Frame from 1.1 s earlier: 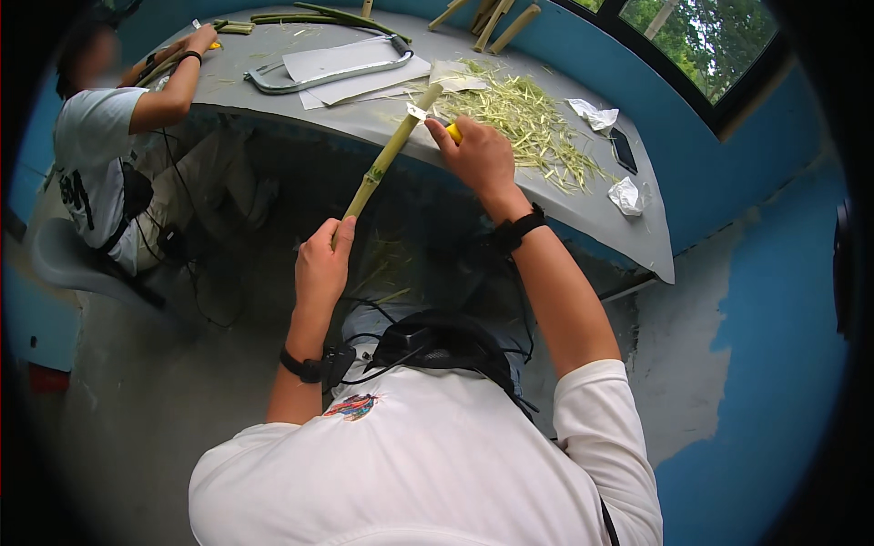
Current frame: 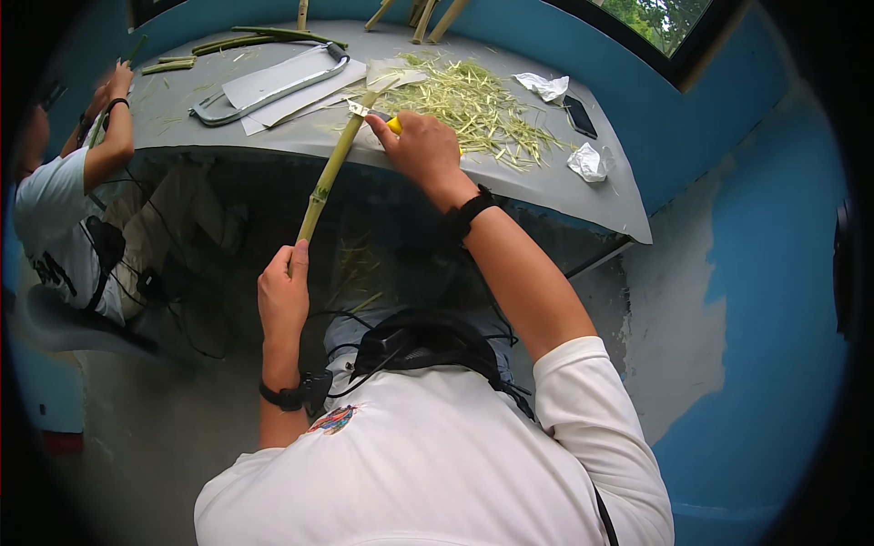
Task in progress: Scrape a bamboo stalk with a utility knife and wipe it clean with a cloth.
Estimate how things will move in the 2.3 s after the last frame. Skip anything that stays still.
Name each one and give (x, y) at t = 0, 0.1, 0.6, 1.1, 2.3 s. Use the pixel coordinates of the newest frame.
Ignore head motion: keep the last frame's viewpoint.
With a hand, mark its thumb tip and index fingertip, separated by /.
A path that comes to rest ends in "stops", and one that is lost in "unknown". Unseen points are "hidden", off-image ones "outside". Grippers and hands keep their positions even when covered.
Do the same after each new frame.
green bamboo stalk: (329, 175) (325, 180) (348, 117) (325, 171) (331, 145)
yellow utility knife: (391, 123) (386, 125) (379, 136) (384, 127) (377, 144)
left hand: (299, 246)/(297, 272) (298, 246)/(297, 276) (317, 180)/(320, 216) (296, 242)/(302, 274) (303, 212)/(302, 243)
right hand: (364, 125)/(401, 139) (365, 124)/(402, 138) (355, 143)/(394, 147) (360, 129)/(399, 142) (352, 156)/(393, 155)

